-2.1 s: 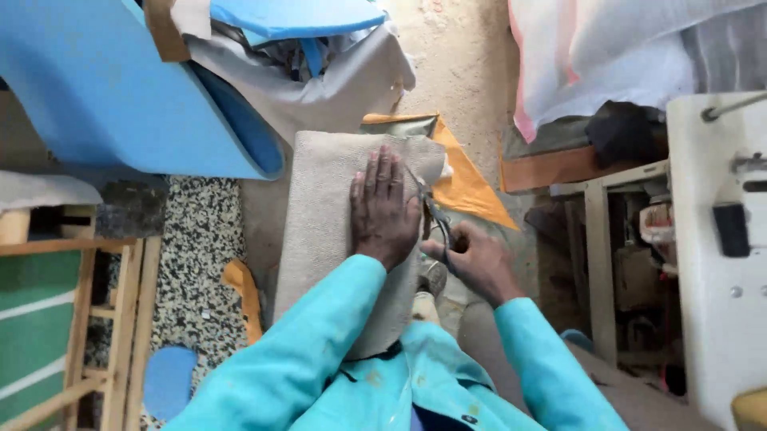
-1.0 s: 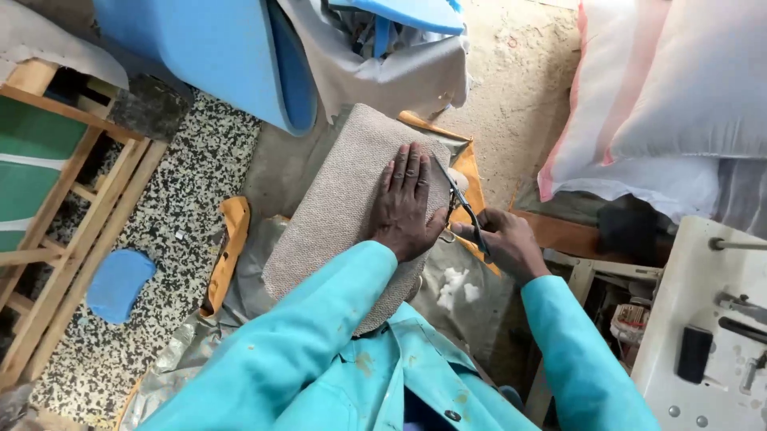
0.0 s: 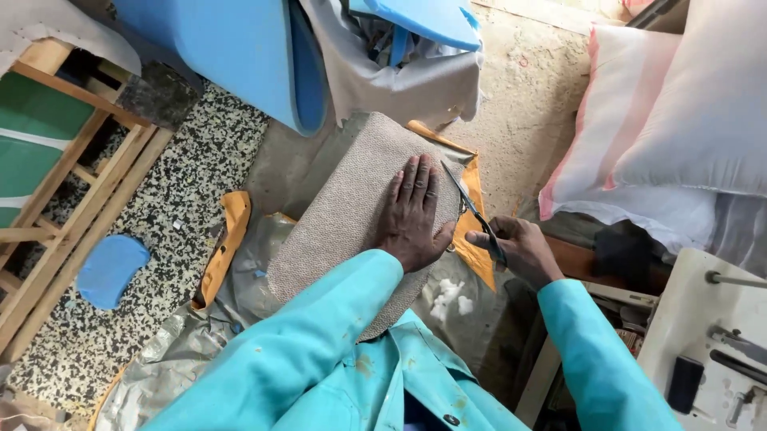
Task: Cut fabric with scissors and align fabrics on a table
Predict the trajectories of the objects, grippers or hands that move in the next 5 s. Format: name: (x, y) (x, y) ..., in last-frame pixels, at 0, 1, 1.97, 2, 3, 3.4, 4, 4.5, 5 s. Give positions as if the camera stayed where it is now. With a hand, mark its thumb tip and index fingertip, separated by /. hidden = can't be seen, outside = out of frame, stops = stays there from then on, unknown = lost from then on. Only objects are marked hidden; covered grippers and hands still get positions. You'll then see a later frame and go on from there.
black-handled scissors: (472, 208) (474, 193) (456, 168) (457, 168) (447, 156) (444, 155) (444, 151) (432, 145) (438, 148)
left hand: (452, 225)/(434, 169) (455, 225)/(437, 168) (454, 224)/(436, 167) (454, 224)/(437, 167) (437, 203)/(409, 153) (432, 195)/(396, 148) stops
right hand: (469, 237)/(490, 249) (476, 219)/(499, 224) (460, 193)/(479, 192) (458, 191)/(478, 191) (450, 183)/(468, 179) (443, 177)/(462, 176) (455, 180)/(467, 175) (441, 167)/(456, 165) (447, 173)/(460, 167)

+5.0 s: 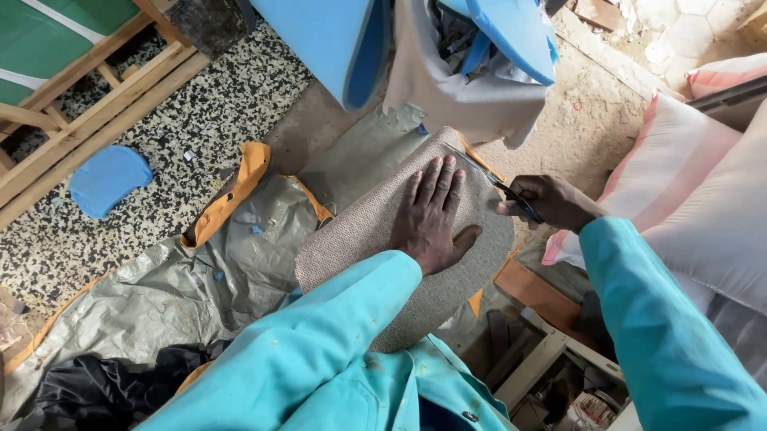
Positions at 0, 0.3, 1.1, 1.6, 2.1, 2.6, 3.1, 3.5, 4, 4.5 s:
black-handled scissors: (499, 184) (499, 179) (485, 159) (498, 153) (475, 238) (380, 211) (388, 223) (395, 233) (393, 240) (354, 208)
beige woven fabric piece: (401, 235) (404, 237) (410, 238) (406, 238) (373, 242) (376, 232) (379, 223) (385, 196) stops
left hand: (481, 231)/(459, 171) (482, 231)/(461, 173) (466, 222)/(445, 165) (467, 217)/(445, 161) (439, 171)/(451, 159) (418, 143)/(418, 139) (373, 156)/(405, 142) (328, 170)/(396, 134) (313, 162)/(391, 147) (389, 108)/(417, 112)
right hand: (500, 213)/(513, 210) (495, 199)/(512, 202) (496, 183)/(514, 178) (505, 188)/(537, 169) (442, 258)/(456, 268) (341, 198)/(348, 235) (355, 204)/(360, 244) (364, 212)/(363, 248) (363, 216)/(359, 252) (331, 174)/(318, 205)

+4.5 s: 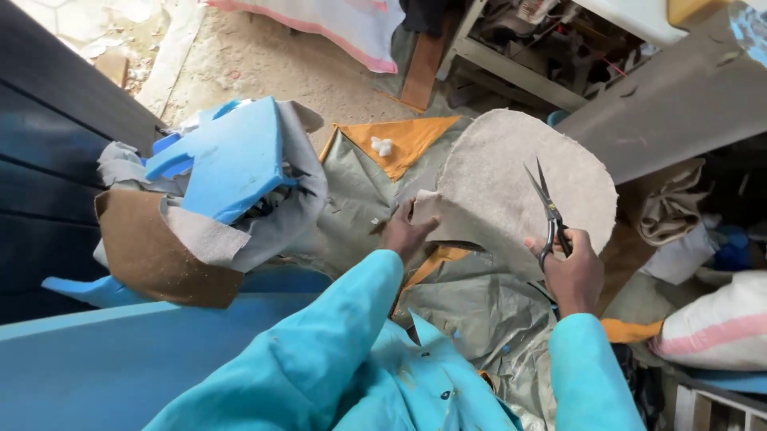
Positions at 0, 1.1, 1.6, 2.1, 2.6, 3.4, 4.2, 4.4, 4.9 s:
black-handled scissors: (551, 212) (432, 291) (431, 283) (431, 279) (429, 281) (429, 273) (425, 267) (427, 264) (433, 252)
left hand: (440, 217)/(410, 198) (423, 215)/(412, 239) (426, 216)/(409, 238) (425, 215)/(409, 238) (424, 214)/(418, 238) (423, 213)/(416, 237) (431, 216)/(417, 236) (429, 214)/(416, 237) (430, 221)/(413, 241)
right hand: (529, 241)/(556, 242) (432, 306)/(417, 336) (428, 296)/(415, 325) (428, 289)/(416, 320) (426, 290)/(405, 313) (428, 285)/(406, 310) (416, 275)/(399, 301) (424, 270)/(404, 295) (426, 257)/(409, 286)

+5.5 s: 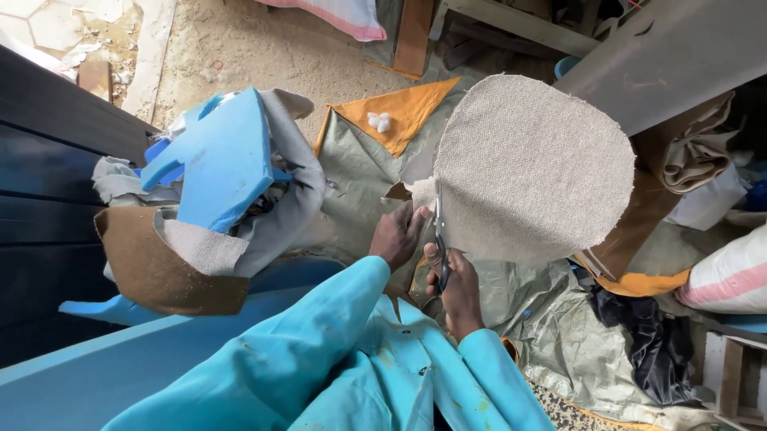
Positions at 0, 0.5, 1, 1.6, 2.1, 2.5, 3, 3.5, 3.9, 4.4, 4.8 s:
black-handled scissors: (439, 230) (443, 222) (443, 217) (535, 208) (608, 278) (597, 282) (668, 291) (664, 283) (664, 267) (677, 292) (679, 296)
beige woven fabric piece: (532, 168) (534, 164) (534, 159) (539, 158) (540, 155) (543, 161) (570, 170) (595, 168) (610, 162) (591, 169) (594, 168)
left hand: (425, 207)/(413, 229) (421, 208)/(409, 228) (417, 207)/(410, 228) (483, 187)/(474, 140) (488, 215)/(500, 142) (528, 240)/(533, 158) (613, 227)/(592, 173) (585, 230)/(582, 203) (632, 224)/(630, 219) (619, 212)/(618, 205) (622, 225)/(617, 216)
right hand: (429, 243)/(430, 272) (429, 237)/(443, 261) (427, 235)/(443, 257) (501, 221)/(505, 237) (572, 276)/(566, 292) (569, 283)/(558, 295) (638, 301)/(633, 314) (645, 301)/(648, 315) (640, 287)/(641, 299) (649, 301)/(650, 318) (647, 305)/(646, 322)

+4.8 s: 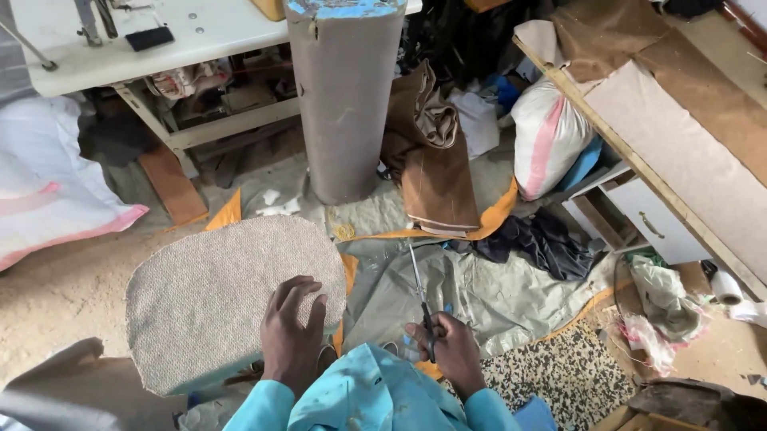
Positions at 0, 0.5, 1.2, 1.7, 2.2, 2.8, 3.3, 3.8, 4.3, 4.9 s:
black-handled scissors: (422, 297) (417, 306) (395, 300) (395, 301) (394, 306) (396, 313) (399, 315) (399, 314) (391, 309) (393, 310)
left hand: (322, 298)/(320, 289) (326, 302)/(326, 294) (290, 309)/(288, 298) (283, 301)/(276, 284) (286, 308)/(280, 291) (289, 312)/(284, 294) (292, 313)/(288, 296) (265, 310)/(250, 292) (170, 337)/(124, 332) (181, 336)/(120, 326)
right hand: (405, 326)/(420, 337) (402, 334)/(422, 349) (385, 328)/(399, 340) (386, 331)/(400, 344) (383, 335)/(396, 346) (386, 341)/(399, 350) (388, 344)/(403, 356) (387, 342)/(400, 351) (379, 339)/(391, 346) (380, 337)/(394, 347)

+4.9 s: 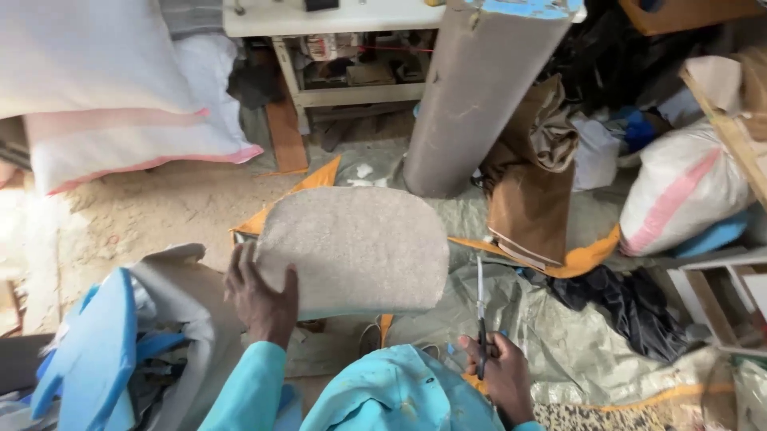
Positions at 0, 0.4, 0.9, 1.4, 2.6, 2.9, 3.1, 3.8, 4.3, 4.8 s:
black-handled scissors: (481, 314) (496, 294) (478, 276) (456, 251) outside outside outside outside outside outside
beige woven fabric piece: (352, 249) (360, 249) (352, 248) (412, 262) outside outside outside outside outside outside
left hand: (292, 267)/(251, 241) (298, 283)/(253, 265) (287, 290)/(262, 298) (395, 246)/(381, 252) outside outside outside outside outside outside
right hand: (461, 335)/(470, 350) (469, 313)/(475, 328) (454, 295)/(464, 308) (429, 283)/(442, 285) (741, 334)/(748, 338) outside outside outside outside outside

